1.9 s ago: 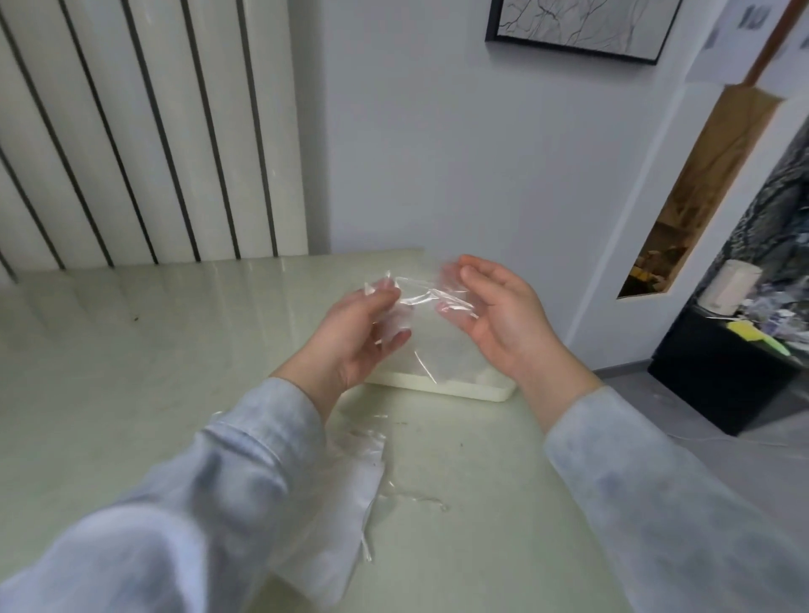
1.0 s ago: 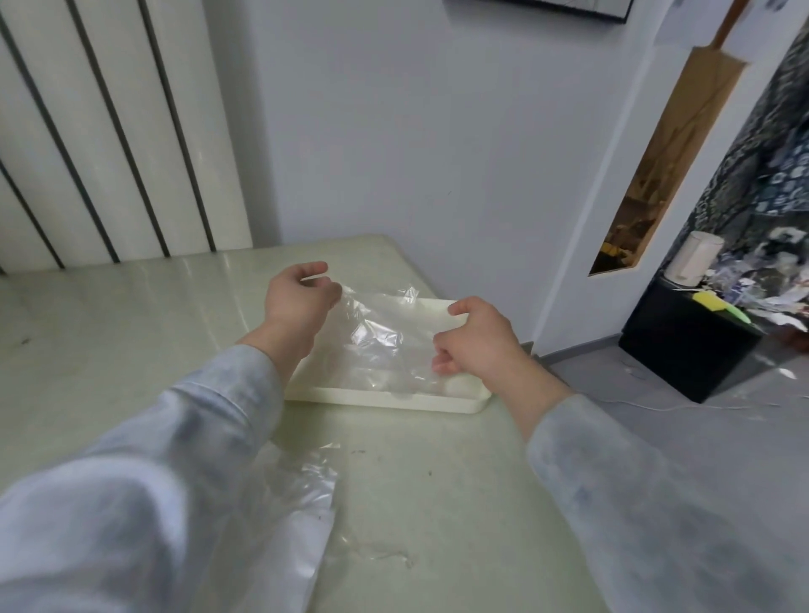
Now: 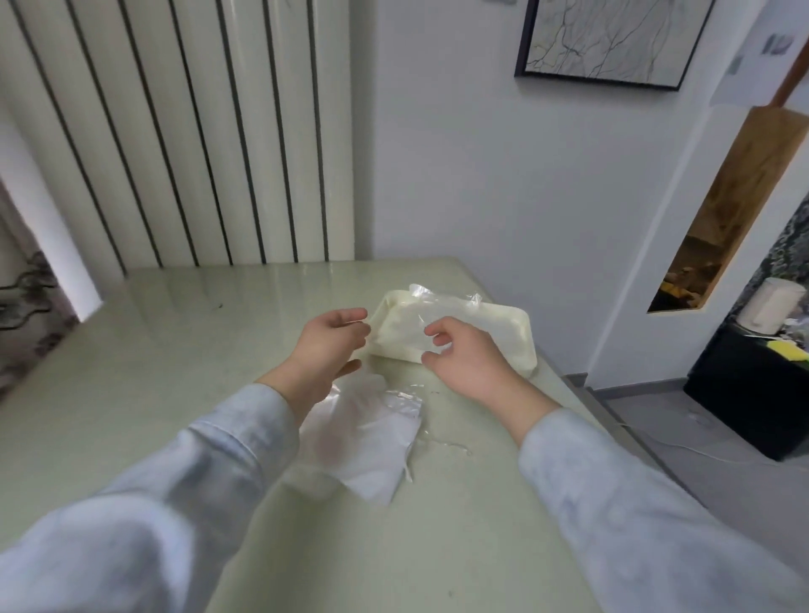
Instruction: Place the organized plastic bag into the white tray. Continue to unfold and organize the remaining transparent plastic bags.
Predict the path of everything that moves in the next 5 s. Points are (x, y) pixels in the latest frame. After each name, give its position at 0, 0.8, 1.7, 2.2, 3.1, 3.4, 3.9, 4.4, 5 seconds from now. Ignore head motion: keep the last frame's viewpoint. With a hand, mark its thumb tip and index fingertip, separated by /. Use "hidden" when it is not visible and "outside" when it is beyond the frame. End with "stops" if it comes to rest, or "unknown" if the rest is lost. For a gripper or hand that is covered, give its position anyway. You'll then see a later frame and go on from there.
clear plastic glove: hidden hidden (319, 426) (331, 422) (254, 413) (256, 408) (272, 412) (281, 419) (296, 425)
left hand: (367, 326)/(368, 313) (321, 454)/(337, 421) (322, 431)/(324, 410) (315, 393)/(306, 401) (228, 350)/(238, 351) (254, 348)/(265, 358) (275, 356)/(284, 366) (288, 364)/(298, 367) (296, 371)/(317, 373)
right hand: (425, 354)/(424, 332) (366, 404)/(360, 405) (354, 416)/(341, 415) (357, 394)/(348, 394) (345, 453)/(336, 419) (340, 429)/(338, 430) (360, 394)/(349, 389) (341, 403)/(345, 399) (338, 389)/(337, 391)

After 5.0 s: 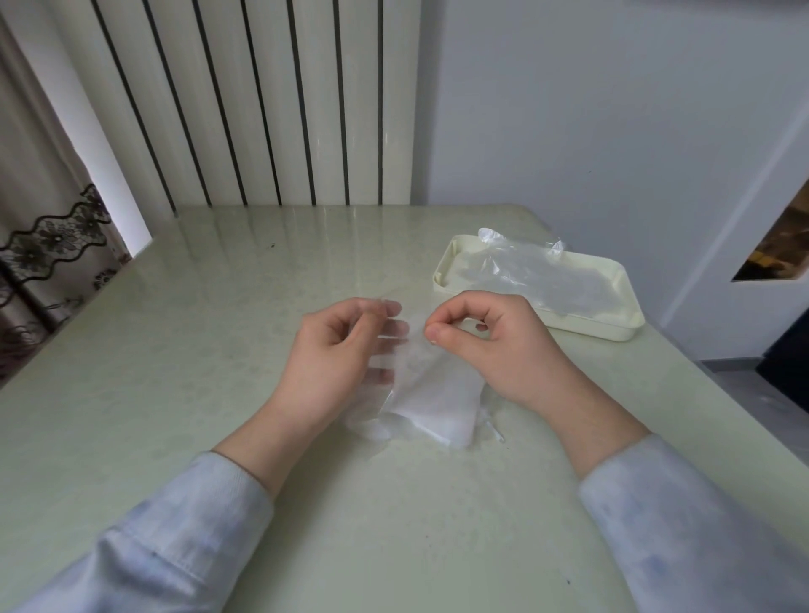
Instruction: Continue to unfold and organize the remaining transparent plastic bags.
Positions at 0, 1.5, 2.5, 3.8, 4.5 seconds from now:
clear plastic glove: (377, 369) (409, 353) (415, 339) (343, 376) (344, 377)
clear plastic glove: (427, 367) (424, 357) (425, 343) hidden hidden
left hand: (377, 307)/(401, 311) (367, 274)/(393, 313) (392, 301)/(411, 312) (338, 280)/(351, 280) (336, 278)/(349, 276)
right hand: (427, 331)/(430, 331) (437, 295)/(417, 302) (436, 295)/(431, 292) (428, 338)/(434, 336) (470, 368)/(421, 349)

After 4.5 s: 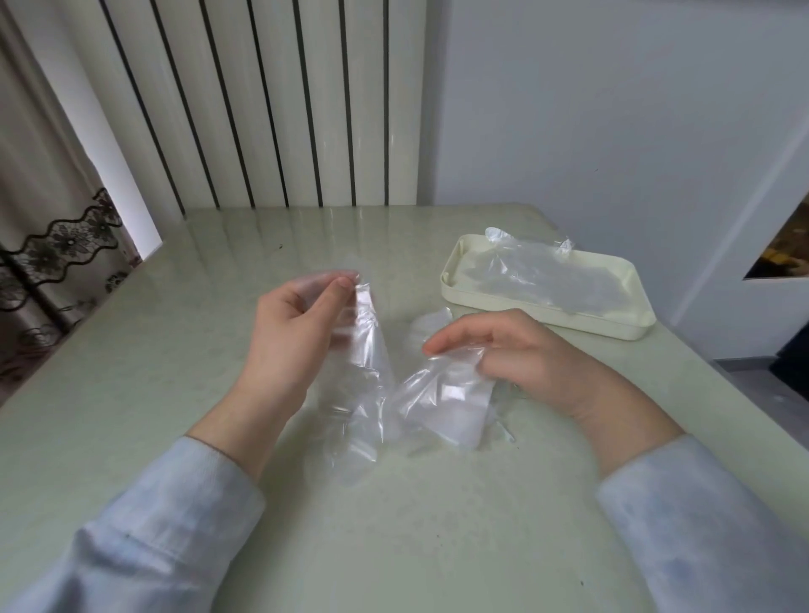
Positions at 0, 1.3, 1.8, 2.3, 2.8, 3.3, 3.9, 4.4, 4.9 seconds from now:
clear plastic glove: (354, 377) (360, 380) (357, 380) (358, 377) (358, 388) (388, 383) (400, 381) (394, 379) (389, 365)
clear plastic glove: (442, 386) (453, 402) (458, 393) (467, 380) (423, 395) (401, 387) (409, 387) (404, 382) (402, 368)
left hand: (345, 278)/(357, 276) (349, 283)/(364, 282) (348, 279)/(363, 279) (348, 277)/(365, 278) (368, 289)/(391, 293) (378, 305)/(393, 325) (394, 302)/(422, 302) (359, 290)/(384, 297) (371, 298)/(376, 300)
right hand: (480, 367)/(430, 349) (432, 403)/(423, 307) (446, 351)/(434, 330) (460, 297)/(452, 295) (393, 296)/(405, 314) (390, 288)/(396, 314) (414, 287)/(412, 269) (416, 275)/(423, 251) (424, 279)/(449, 221)

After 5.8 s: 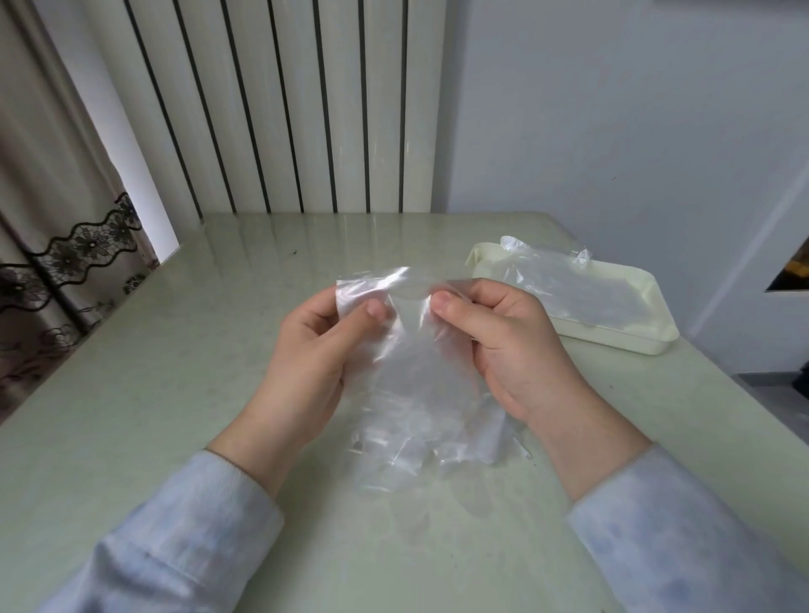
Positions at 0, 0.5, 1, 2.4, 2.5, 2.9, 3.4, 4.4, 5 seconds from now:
clear plastic glove: (410, 373) (408, 378) (384, 371) (334, 338) (334, 339) (338, 340) (348, 345) (369, 361) (382, 380)
clear plastic glove: hidden hidden hidden (456, 375) (454, 373) (460, 373) (479, 357) (446, 388) (435, 386)
left hand: (387, 305)/(398, 298) (396, 317)/(445, 328) (349, 286)/(389, 276) (306, 274)/(344, 257) (308, 274)/(344, 256) (319, 277)/(352, 261) (329, 281)/(367, 268) (346, 293)/(387, 282) (384, 305)/(424, 301)
right hand: (430, 302)/(429, 295) (433, 299)/(432, 295) (459, 316)/(443, 307) (484, 354)/(453, 291) (470, 343)/(454, 290) (478, 281)/(464, 284) (520, 236)/(500, 249) (440, 326)/(434, 302) (446, 282)/(443, 280)

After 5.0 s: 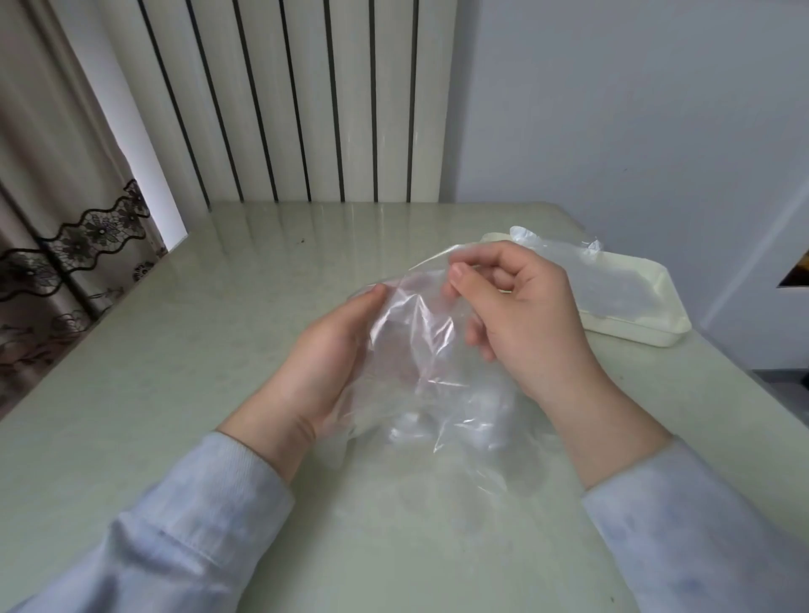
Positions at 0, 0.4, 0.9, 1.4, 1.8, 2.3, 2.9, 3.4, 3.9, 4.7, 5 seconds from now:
clear plastic glove: (392, 367) (398, 368) (402, 377) (401, 379) (409, 378) (410, 380) (386, 352) (386, 350) (397, 352) stops
clear plastic glove: (445, 373) (435, 376) (427, 380) (439, 379) (434, 380) (432, 383) (399, 356) (398, 354) stops
left hand: (395, 291)/(435, 288) (392, 297)/(432, 292) (401, 302)/(433, 292) (411, 303)/(440, 297) (406, 301)/(443, 308) (399, 304)/(433, 307) (374, 288)/(406, 262) (377, 278)/(408, 263) (387, 288)/(415, 272) (391, 295)/(405, 256) (378, 319)/(414, 318)
right hand: (458, 268)/(455, 267) (441, 285)/(437, 273) (445, 297)/(447, 254) (449, 279)/(457, 253) (448, 286)/(459, 252) (457, 274)/(468, 247) (426, 337)/(423, 317) (443, 281)/(450, 326) (452, 280)/(456, 311) (452, 292)/(445, 276) (448, 290)/(440, 275)

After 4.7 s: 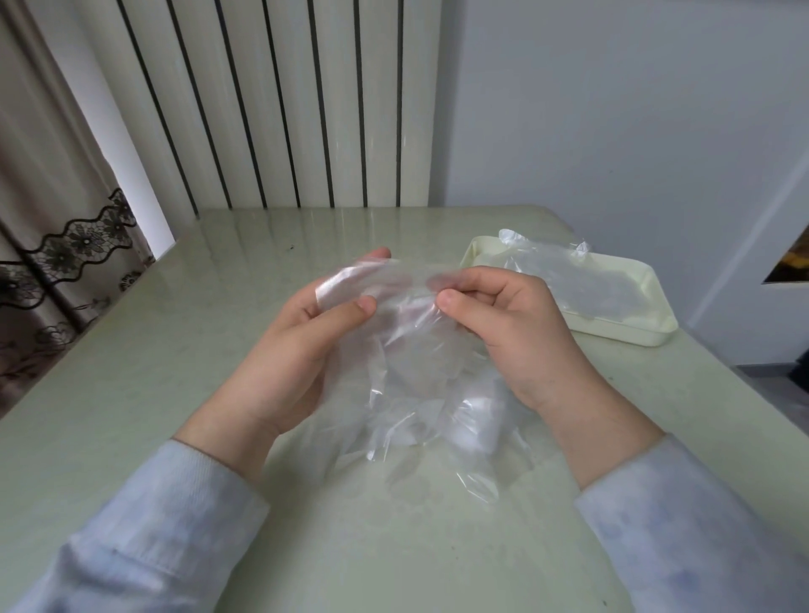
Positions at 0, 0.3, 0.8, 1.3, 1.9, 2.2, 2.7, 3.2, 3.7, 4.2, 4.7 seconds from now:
clear plastic glove: (392, 360) (386, 359) (339, 334) (331, 329) (337, 334) (342, 337) (341, 336) (340, 337) (342, 339) (343, 340) (361, 355)
clear plastic glove: hidden hidden (471, 406) (474, 412) (455, 373) (460, 377) (449, 395) (440, 360) (444, 343) (436, 392) (463, 410)
left hand: (377, 302)/(392, 263) (362, 328)/(400, 325) (326, 270)/(347, 279) (309, 268)/(332, 259) (317, 273)/(341, 267) (318, 276)/(345, 261) (317, 274)/(342, 259) (320, 271)/(344, 260) (319, 277)/(348, 262) (323, 276)/(348, 261) (352, 279)/(379, 272)
right hand: (439, 297)/(432, 282) (435, 295)/(427, 281) (460, 335)/(437, 335) (440, 368)/(439, 360) (441, 278)/(460, 316) (437, 293)/(434, 272) (435, 361)/(420, 319) (440, 292)/(428, 309) (467, 336)/(449, 284) (417, 346)/(425, 340) (418, 342)/(428, 314)

